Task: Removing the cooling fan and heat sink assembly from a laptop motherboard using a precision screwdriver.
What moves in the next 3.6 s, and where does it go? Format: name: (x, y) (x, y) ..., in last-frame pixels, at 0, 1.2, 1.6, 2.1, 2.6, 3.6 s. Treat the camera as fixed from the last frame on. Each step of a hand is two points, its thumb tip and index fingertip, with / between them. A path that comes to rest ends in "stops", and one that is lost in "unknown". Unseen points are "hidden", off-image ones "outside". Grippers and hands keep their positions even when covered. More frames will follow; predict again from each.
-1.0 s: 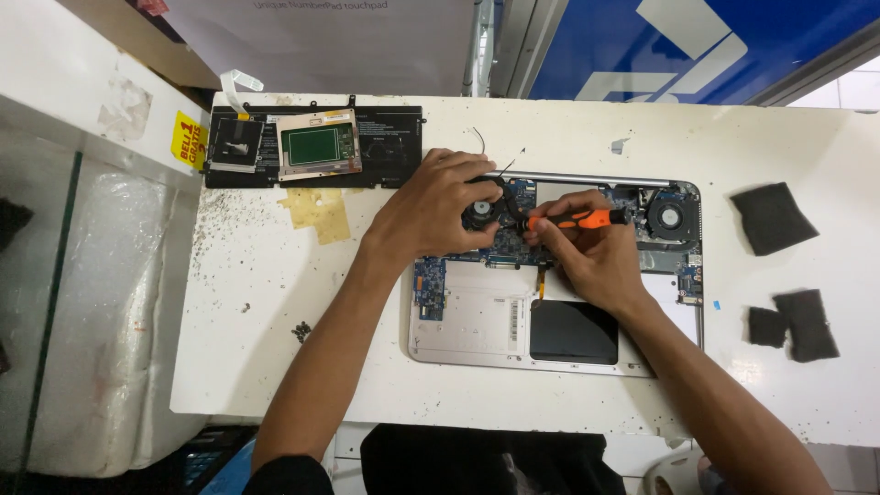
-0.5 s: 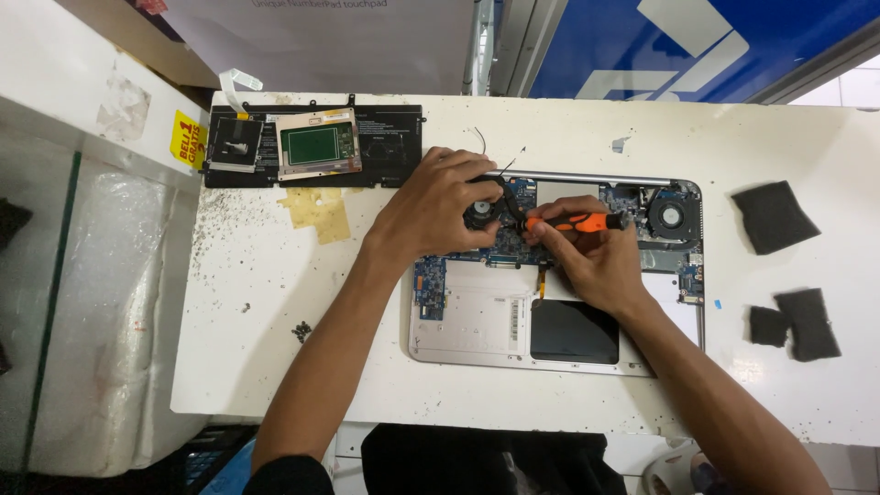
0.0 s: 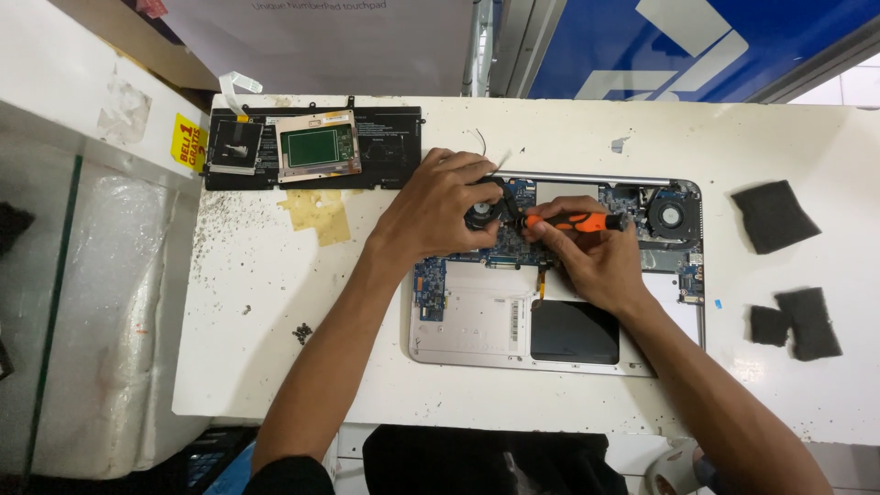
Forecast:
orange and black precision screwdriver: (580, 221) (713, 227) (789, 248) (732, 254) hidden hidden
black cooling fan and heat sink assembly: (550, 235) (568, 241) (576, 242) (578, 241) (578, 235) (595, 224)
left hand: (505, 225)/(497, 204) (491, 225)/(505, 197) (487, 220)/(507, 199) (487, 220)/(499, 204) (492, 220)/(495, 202) (488, 211)/(486, 204)
right hand: (536, 227)/(543, 216) (694, 229)/(673, 273) (773, 266)/(777, 280) (720, 259)/(747, 263) (687, 234)/(656, 201) (729, 207)/(689, 198)

